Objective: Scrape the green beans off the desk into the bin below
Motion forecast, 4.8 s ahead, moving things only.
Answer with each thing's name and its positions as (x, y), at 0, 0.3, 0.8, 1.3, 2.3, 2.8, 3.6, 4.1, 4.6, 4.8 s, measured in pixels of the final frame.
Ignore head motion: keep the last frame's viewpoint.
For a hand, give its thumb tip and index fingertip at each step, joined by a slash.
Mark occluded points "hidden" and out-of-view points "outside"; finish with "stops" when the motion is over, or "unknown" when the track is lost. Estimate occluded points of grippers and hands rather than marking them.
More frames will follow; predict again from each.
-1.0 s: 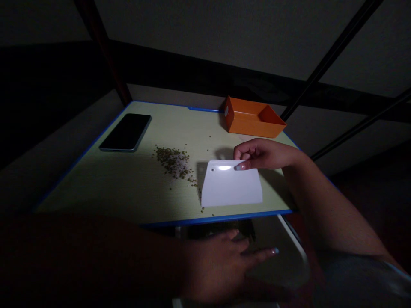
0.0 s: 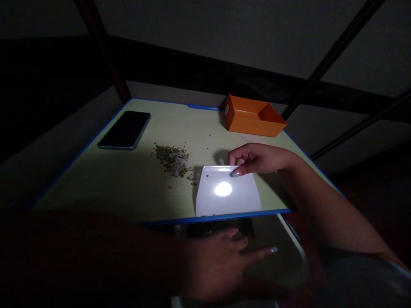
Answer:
white plastic scraper: (227, 190) (229, 186) (230, 172) (228, 169) (233, 152) (230, 161) (235, 171) (240, 172) stops
right hand: (234, 180)/(238, 175) (236, 176)/(240, 172) (240, 163)/(244, 159) (233, 160)/(237, 158) (240, 145)/(243, 141) (237, 153)/(239, 151) (241, 160)/(242, 157) (245, 161)/(247, 157) stops

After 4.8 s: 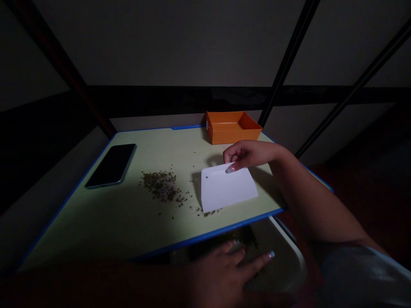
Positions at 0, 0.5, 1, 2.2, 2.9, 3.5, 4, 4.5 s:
white plastic scraper: (228, 187) (236, 192) (232, 185) (232, 180) (231, 183) (235, 186) (229, 187) (226, 194)
right hand: (229, 175)/(231, 171) (237, 178)/(237, 173) (234, 174)/(237, 170) (234, 169)/(239, 166) (231, 172)/(235, 168) (234, 174)/(237, 170) (230, 176)/(234, 172) (229, 182)/(232, 177)

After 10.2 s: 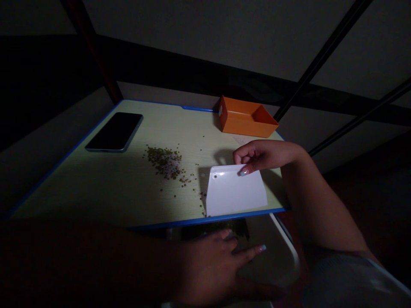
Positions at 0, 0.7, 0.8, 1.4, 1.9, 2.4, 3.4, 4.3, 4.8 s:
white plastic scraper: (236, 189) (235, 188) (237, 187) (234, 186) (231, 179) (232, 183) (230, 173) (231, 149) (233, 121)
left hand: (248, 303)/(280, 296) (249, 302)/(280, 296) (247, 305)/(280, 295) (245, 302)/(283, 291) (242, 299)/(280, 290) (242, 293)/(257, 291) (250, 288)/(260, 262) (234, 273)/(242, 244) (226, 262)/(240, 244)
right hand: (241, 177)/(245, 172) (242, 176)/(245, 171) (241, 175)/(244, 170) (240, 175)/(244, 171) (236, 170)/(244, 166) (240, 174)/(249, 166) (234, 163)/(243, 160) (239, 139)/(242, 138) (248, 113)/(251, 118)

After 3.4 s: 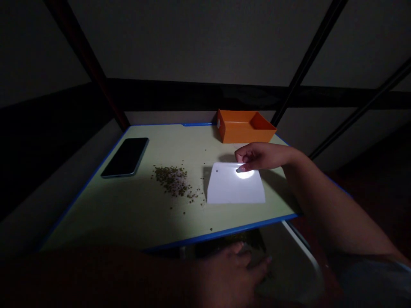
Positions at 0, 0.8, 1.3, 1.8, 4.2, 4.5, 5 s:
white plastic scraper: (236, 183) (233, 159) (232, 132) (216, 154) (232, 153) (228, 165) (233, 164)
pile of green beans: (172, 181) (172, 181) (172, 181) (172, 181) (172, 181) (197, 196) (203, 193)
left hand: (273, 306)/(280, 276) (255, 291)/(259, 257) (245, 279)/(257, 257) (258, 276)/(272, 246) (261, 284)/(271, 250) (262, 286)/(270, 246) (260, 277)/(271, 245)
right hand: (238, 173)/(246, 168) (240, 148)/(243, 147) (244, 123)/(248, 127) (225, 142)/(229, 145) (237, 140)/(241, 144) (229, 150)/(233, 155) (238, 148)/(241, 154)

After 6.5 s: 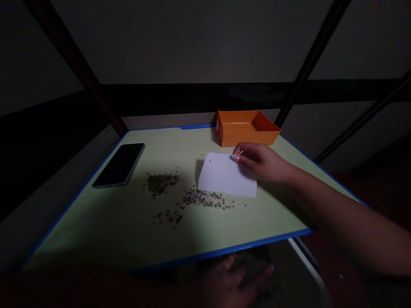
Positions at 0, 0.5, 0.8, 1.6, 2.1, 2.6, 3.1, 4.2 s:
white plastic scraper: (228, 175) (226, 191) (231, 198) (233, 200) (232, 196) (230, 200) (231, 201) (224, 205)
pile of green beans: (186, 198) (189, 206) (185, 204) (181, 204) (181, 204) (181, 204) (181, 204) (177, 204)
left hand: (260, 304)/(270, 268) (258, 307)/(268, 269) outside/(269, 269) outside/(270, 271) outside/(270, 272) outside/(271, 274) outside/(274, 274) outside/(272, 273)
right hand: (228, 159)/(235, 163) (228, 173)/(234, 176) (232, 176)/(238, 178) (232, 182)/(240, 184) (231, 179)/(240, 180) (230, 184)/(239, 184) (231, 185)/(238, 184) (225, 191)/(232, 190)

